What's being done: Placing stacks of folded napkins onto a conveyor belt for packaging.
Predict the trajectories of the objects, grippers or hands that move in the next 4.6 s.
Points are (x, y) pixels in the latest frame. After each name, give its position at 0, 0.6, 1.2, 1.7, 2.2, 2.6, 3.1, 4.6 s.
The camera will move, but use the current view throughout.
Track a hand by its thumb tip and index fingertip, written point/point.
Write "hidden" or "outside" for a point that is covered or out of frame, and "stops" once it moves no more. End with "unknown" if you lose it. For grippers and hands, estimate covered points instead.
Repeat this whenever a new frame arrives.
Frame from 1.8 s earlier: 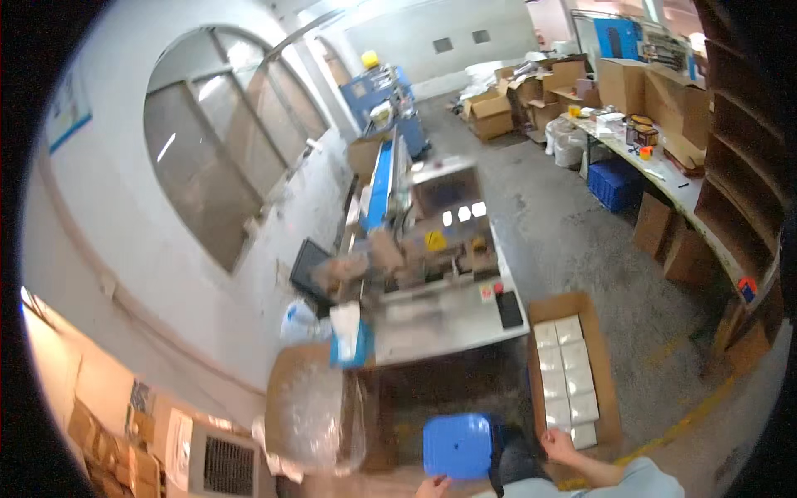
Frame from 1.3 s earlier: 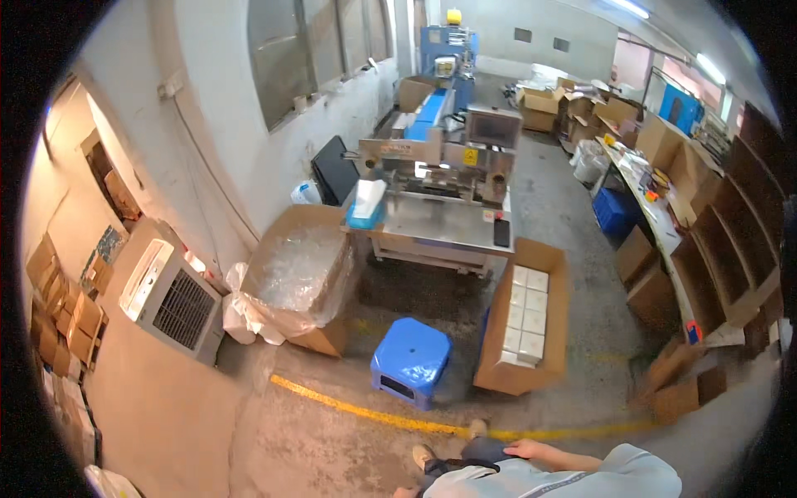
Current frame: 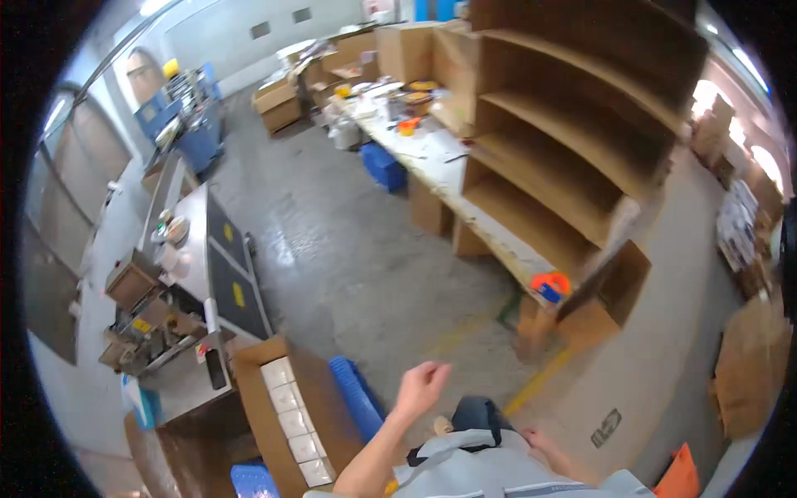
left hand: (451, 376)/(446, 377) (369, 284)/(372, 281) (294, 168)/(295, 173) (264, 125)/(264, 128) (241, 111)/(242, 114) (234, 109)/(235, 111) (210, 112)/(210, 116) (159, 136)/(153, 140)
right hand: (524, 433)/(521, 434) (453, 284)/(454, 290) (358, 201)/(363, 205) (321, 163)/(325, 166) (299, 150)/(302, 150) (281, 146)/(282, 147) (247, 119)/(248, 120) (197, 123)/(198, 124)

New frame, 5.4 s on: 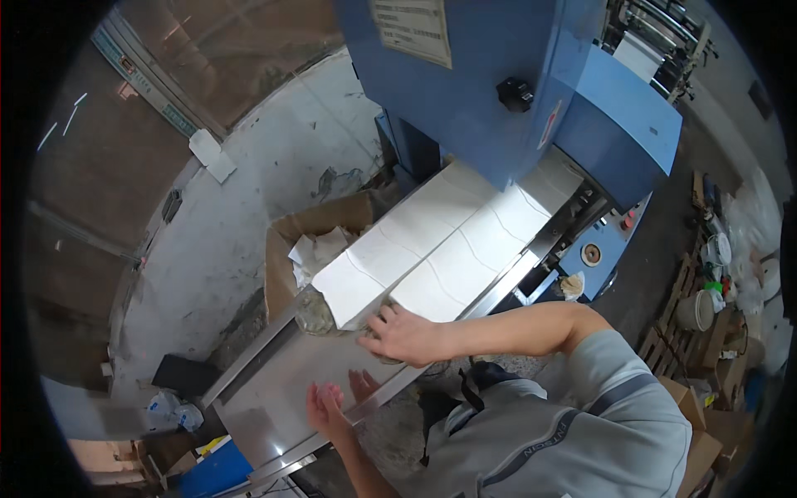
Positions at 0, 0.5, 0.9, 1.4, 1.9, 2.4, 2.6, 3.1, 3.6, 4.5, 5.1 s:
yellow tape-wrapped cylindrical weight: (389, 336) (524, 308) (519, 333) (455, 352) (468, 333) (480, 352) (520, 345) (525, 335) (499, 310) (501, 325) (555, 309)
stack of white folded napkins: (421, 296) (421, 296) (421, 294) (354, 364) (260, 445) (252, 443) stops
stack of white folded napkins: hidden hidden hidden (441, 285) (441, 285) (441, 285) (436, 271) (433, 269) (331, 381) (275, 426) (269, 425)
left hand: (326, 390)/(316, 382) (438, 292)/(391, 292) (438, 302)/(388, 291) (340, 389)/(328, 370) (241, 449)/(252, 441) (355, 378)/(354, 365) (459, 279)/(413, 272) (461, 279)/(424, 273) (321, 408)/(320, 389) (313, 398)/(284, 399) (493, 250)/(444, 246)
right hand: (398, 353)/(367, 336) (560, 297)/(523, 272) (554, 315)/(516, 297) (477, 330)/(448, 313) (486, 324)/(463, 305) (510, 327)/(470, 323) (551, 318)/(506, 316) (549, 312)/(508, 307) (525, 286)/(491, 276) (529, 301)/(497, 294) (579, 289)/(536, 287)

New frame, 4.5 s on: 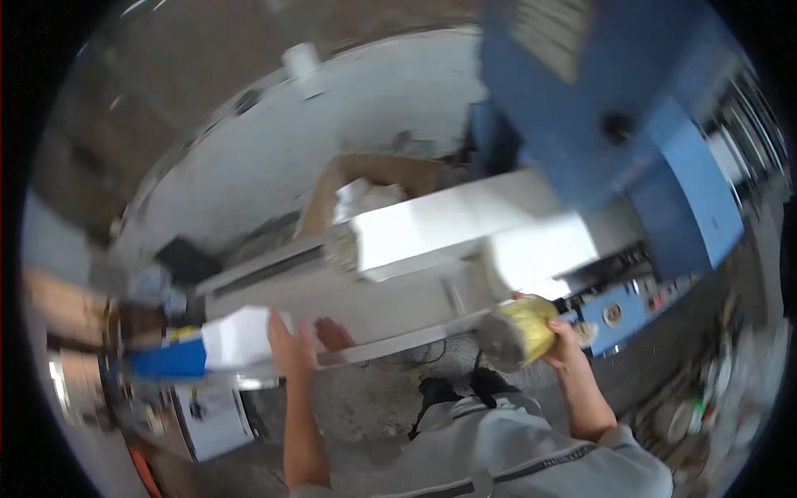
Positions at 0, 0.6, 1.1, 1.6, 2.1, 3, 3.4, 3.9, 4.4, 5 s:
yellow tape-wrapped cylindrical weight: (518, 332) (556, 344) (528, 311) (544, 299) (550, 308) (564, 339) (556, 329) (506, 259) (542, 246) (542, 246)
stack of white folded napkins: (512, 260) (514, 245) (461, 268) (300, 329) (293, 326) (298, 321) stops
stack of white folded napkins: hidden hidden (548, 243) (548, 243) (548, 243) (551, 236) (485, 260) (389, 348) (432, 362) (452, 427)
left hand: (308, 322)/(279, 312) (539, 262)/(498, 237) (445, 294)/(439, 273) (266, 340)/(257, 330) (331, 331)/(326, 321) (562, 247)/(528, 229) (470, 280)/(454, 264) (379, 381)/(372, 350) (396, 386)/(414, 343) (427, 426)/(437, 406)
right hand: (554, 322)/(525, 304) (600, 333)/(562, 314) (575, 299)/(537, 273) (579, 287)/(547, 265) (587, 298)/(555, 275) (604, 330)/(572, 306) (600, 322)/(565, 298) (509, 282)/(509, 239) (494, 332)/(476, 333) (514, 428)/(490, 414)

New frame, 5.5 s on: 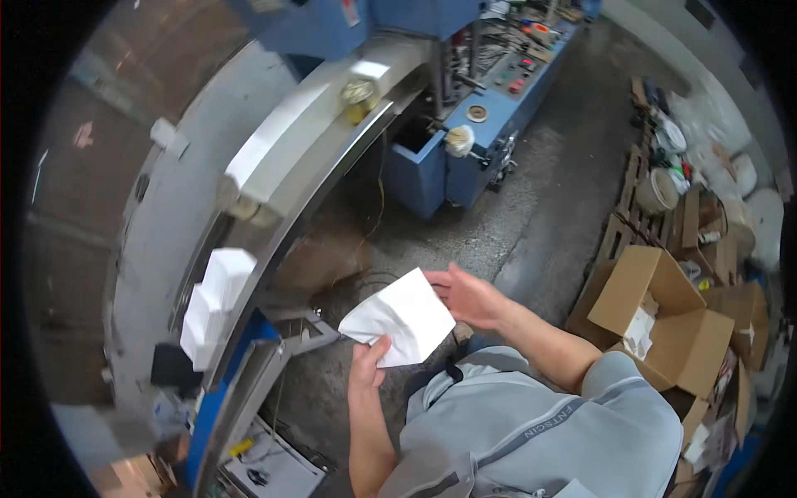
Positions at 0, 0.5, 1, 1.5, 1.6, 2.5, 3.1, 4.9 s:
stack of white folded napkins: (230, 275) (230, 275) (230, 275) (230, 275) (230, 275) hidden hidden (223, 294)
stack of white folded napkins: (400, 319) (313, 460) (271, 478) (222, 472) (217, 467) (181, 471) (196, 479) hidden
left hand: (390, 338)/(382, 317) (338, 449)/(320, 430) (294, 479)/(283, 469) (249, 479)/(250, 477) (250, 483)/(252, 478) outside outside (193, 362)/(211, 356)
right hand: (453, 262)/(416, 280) (339, 439)/(328, 387) (289, 463)/(280, 428) (237, 458)/(232, 438) (231, 452)/(228, 434) (184, 459)/(183, 449) (199, 472)/(201, 458) (222, 285)/(240, 275)

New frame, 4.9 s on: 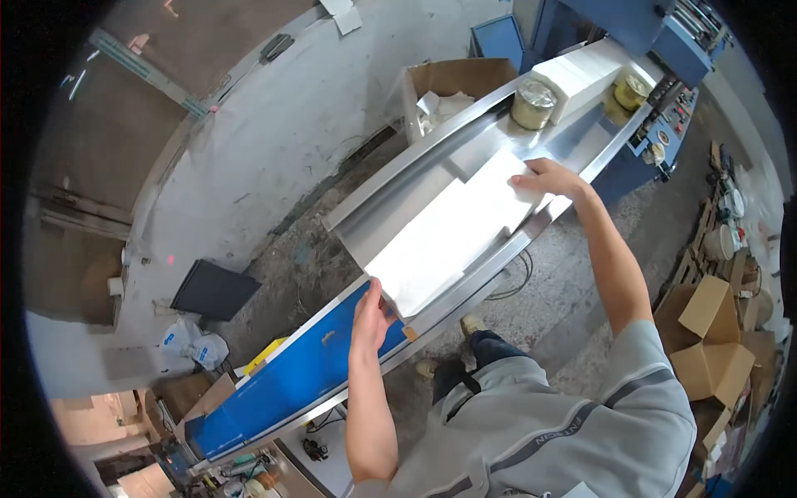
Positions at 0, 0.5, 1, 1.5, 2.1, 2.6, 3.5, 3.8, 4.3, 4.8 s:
stack of white folded napkins: (406, 274) (337, 324) (359, 384) (336, 442) (302, 471) (238, 450) (209, 448) (208, 450) (205, 456) (203, 450)
stack of white folded napkins: (453, 228) (417, 256) stops
stack of white folded napkins: (504, 190) (466, 217) stops
left hand: (373, 283)/(389, 279) (323, 335)/(326, 320) (360, 389)/(345, 368) (317, 452)/(327, 423) (321, 487)/(310, 474) (301, 492)/(305, 488) (346, 487)/(359, 482) (347, 485)/(358, 481) (340, 487)/(349, 483) (331, 476)/(340, 475)
right hand: (515, 179)/(521, 179) (486, 232)/(474, 205) (377, 374)/(355, 324) (337, 438)/(333, 405) (296, 469)/(300, 451) (234, 448)/(233, 435) (205, 448)/(209, 438) (207, 450)/(205, 438) (211, 462)/(208, 460) (259, 455)/(253, 450)

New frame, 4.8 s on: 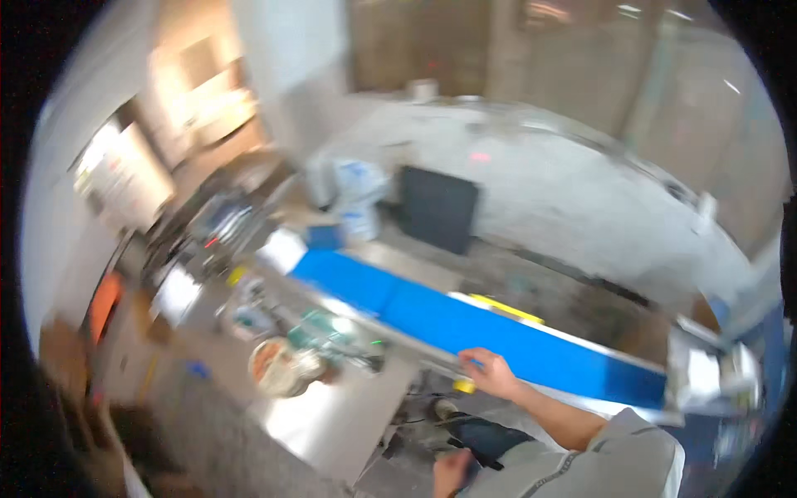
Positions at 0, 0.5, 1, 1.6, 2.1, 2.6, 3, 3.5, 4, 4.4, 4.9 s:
stack of white folded napkins: (686, 373) (686, 373) (682, 374) (667, 366) (691, 362) (684, 365) (687, 362) (670, 383) (604, 402) (518, 405) (377, 272)
left hand: (469, 452)/(471, 457) (588, 410)/(581, 415) (678, 368)/(654, 373) (685, 368)/(674, 363) (703, 367)/(692, 345) (694, 346)/(682, 352) (699, 350)/(689, 355) (675, 363)/(669, 365) (607, 418)/(585, 397) (490, 443)/(469, 429) outside
right hand: (470, 365)/(466, 354) (674, 410)/(675, 403) (709, 381)/(705, 380) (708, 382)/(706, 378) (714, 374)/(712, 366) (711, 364)/(694, 364) (707, 361)/(705, 357) (702, 373)/(691, 363) (637, 400)/(628, 371) (550, 409)/(540, 373) (388, 267)/(391, 260)

